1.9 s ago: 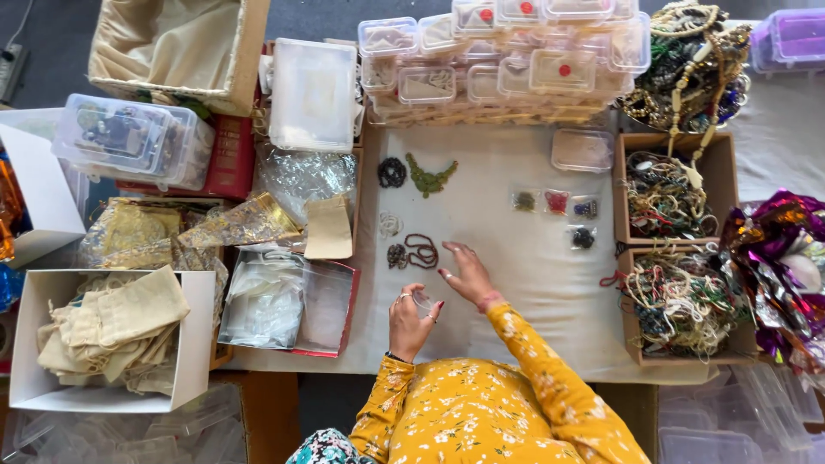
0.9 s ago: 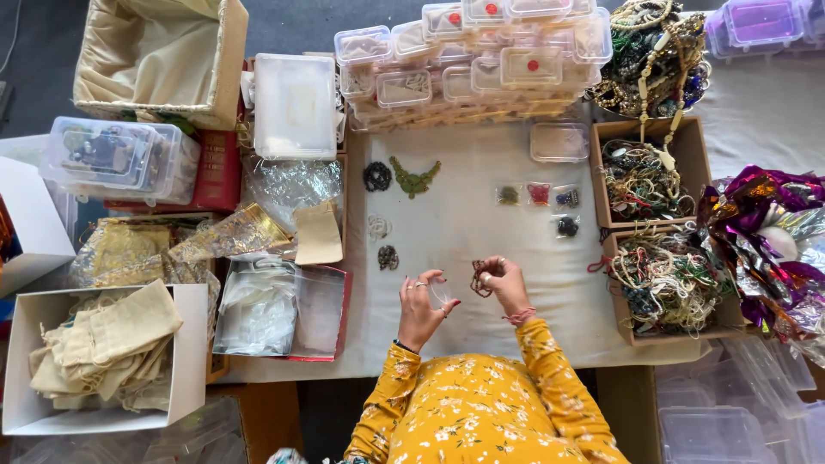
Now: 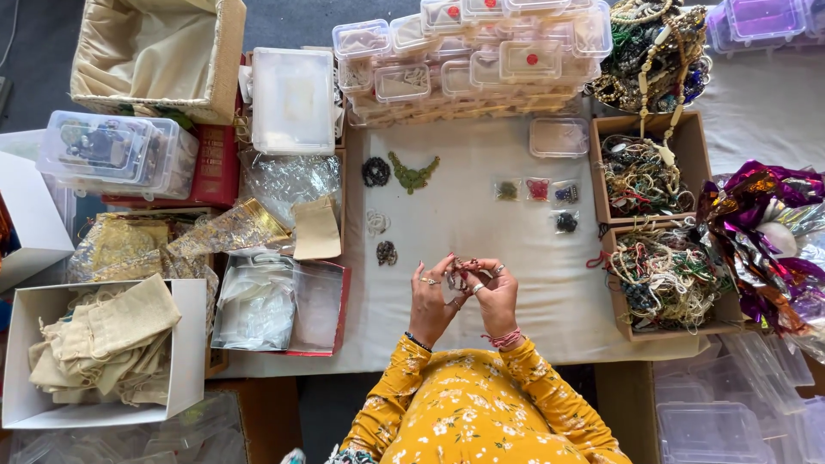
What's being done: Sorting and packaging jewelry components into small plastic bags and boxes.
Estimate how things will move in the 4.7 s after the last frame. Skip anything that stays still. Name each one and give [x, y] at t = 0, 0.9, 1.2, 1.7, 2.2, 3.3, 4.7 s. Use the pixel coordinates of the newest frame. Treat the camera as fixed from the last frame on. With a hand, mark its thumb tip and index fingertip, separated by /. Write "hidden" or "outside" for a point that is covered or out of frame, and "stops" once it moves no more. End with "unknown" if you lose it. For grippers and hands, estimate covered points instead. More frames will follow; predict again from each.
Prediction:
dark red bead strand: [460, 275] [445, 276] [445, 280] [444, 284] [440, 288] [442, 291] [454, 286]
left hand: [469, 291]/[450, 257] [462, 288]/[432, 250] [462, 290]/[436, 253] [459, 290]/[438, 255] [458, 299]/[432, 254] [430, 280]/[445, 272] [455, 272]/[458, 267]
right hand: [467, 275]/[473, 265] [463, 281]/[458, 276] [461, 282]/[472, 265] [464, 288]/[453, 284] [455, 296]/[452, 284] [452, 290]/[452, 276] [467, 278]/[465, 271]

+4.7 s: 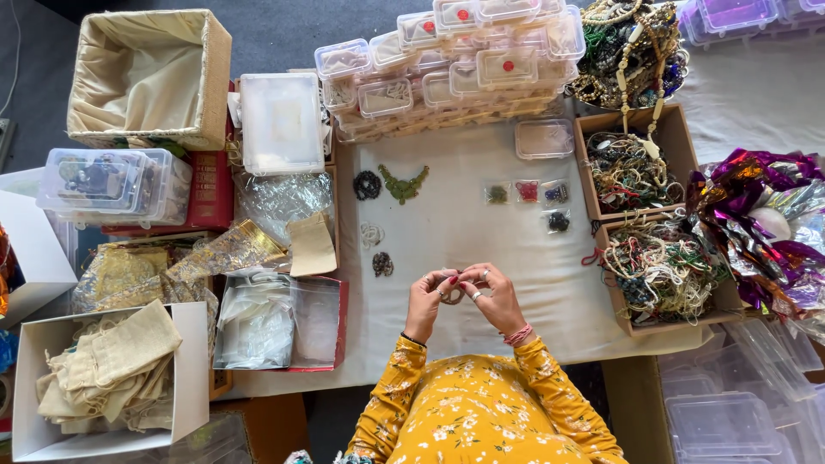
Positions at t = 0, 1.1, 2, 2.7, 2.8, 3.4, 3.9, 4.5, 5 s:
dark red bead strand: [451, 293] [456, 294] [527, 234] stops
small clear zip bag: [451, 289] [456, 290] [527, 233] stops
small clear zip bag: hidden hidden hidden hidden hidden hidden hidden [253, 355] [421, 279]
left hand: [452, 279]/[455, 274] [443, 282]/[454, 280] [420, 309]/[429, 314] [411, 316]/[418, 316] [412, 323]/[417, 321] [338, 319]/[333, 314] [277, 357]/[266, 353] [262, 337]/[259, 343] [417, 289]/[404, 276]
right hand: [464, 284]/[461, 277] [471, 281]/[466, 280] [538, 218]/[543, 210] [499, 276]/[514, 249] [499, 275]/[513, 248] [498, 270]/[510, 243] [497, 271]/[508, 245] [498, 270]/[510, 244] [465, 278]/[436, 282]

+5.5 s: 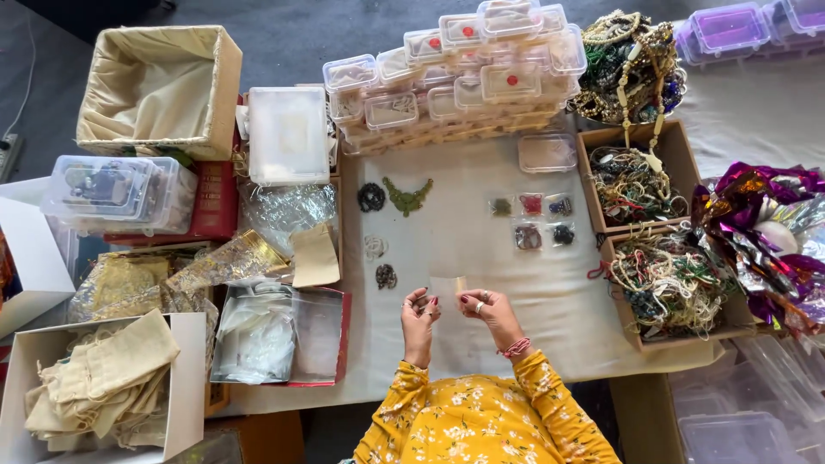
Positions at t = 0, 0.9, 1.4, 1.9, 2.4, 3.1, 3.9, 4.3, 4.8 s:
brown and grey bead strand: [385, 276] [385, 276] [385, 276] [385, 276] [385, 276] [385, 276] [385, 276] [375, 273] [458, 290]
small clear zip bag: [446, 289] [458, 303] [445, 321] [451, 309] [448, 302] [446, 304] [426, 321] [384, 331] [413, 316]
left hand: [434, 300]/[424, 290] [450, 314]/[450, 317] [443, 322]/[441, 324] [447, 308]/[440, 312] [447, 299]/[447, 301] [447, 303]/[440, 305] [434, 323]/[424, 307] [403, 328]/[382, 313] [431, 318]/[411, 295]
right hand: [466, 297]/[457, 297] [457, 318]/[462, 321] [453, 316]/[453, 321] [462, 303]/[469, 303] [457, 296]/[456, 290] [451, 310]/[451, 299] [443, 307]/[437, 300] [394, 285]/[368, 272] [464, 290]/[461, 285]

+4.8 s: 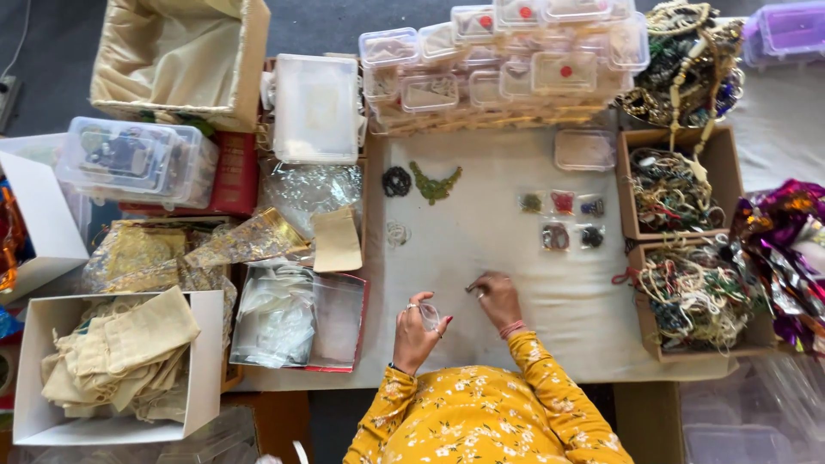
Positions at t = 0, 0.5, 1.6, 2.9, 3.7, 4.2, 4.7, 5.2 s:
brown and grey bead strand: [474, 289] [478, 300] [473, 304] [476, 314] [492, 341] [494, 341] [504, 348] [590, 277]
small clear zip bag: [429, 316] [470, 306] [478, 298] [475, 307] [490, 334] [492, 337] [502, 343] [590, 274]
left hand: [448, 319]/[429, 294] [483, 312]/[473, 285] [475, 315]/[474, 293] [455, 301]/[458, 306] [470, 328]/[472, 321] [483, 340]/[482, 322] [480, 338]/[483, 334] [439, 330]/[444, 328]
right hand: [480, 289]/[477, 284] [489, 304]/[480, 292] [497, 290]/[493, 279] [489, 291]/[480, 298] [503, 328]/[502, 316] [505, 342]/[499, 329] [509, 336]/[503, 328] [600, 265]/[590, 259]

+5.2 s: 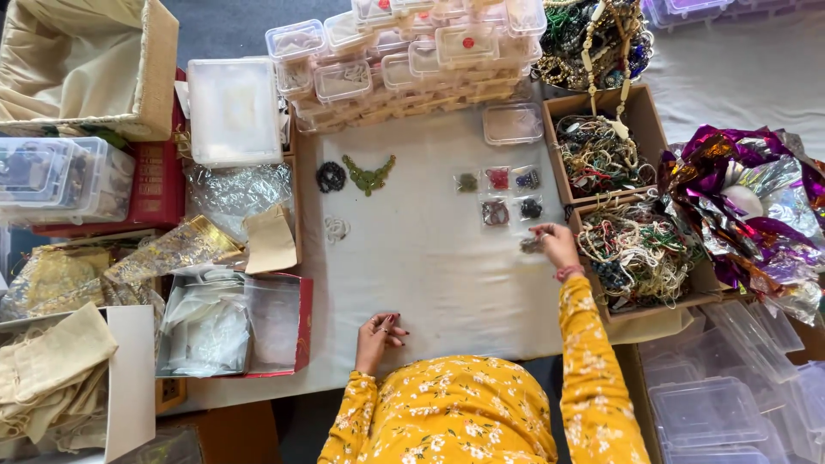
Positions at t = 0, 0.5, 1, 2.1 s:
left hand: [391, 317]/[397, 315] [389, 313]/[396, 312] [382, 318]/[388, 315] [195, 373]/[191, 360]
right hand: [538, 233]/[529, 229] [542, 216]/[542, 210] [430, 235]/[424, 239] [410, 248]/[408, 256]

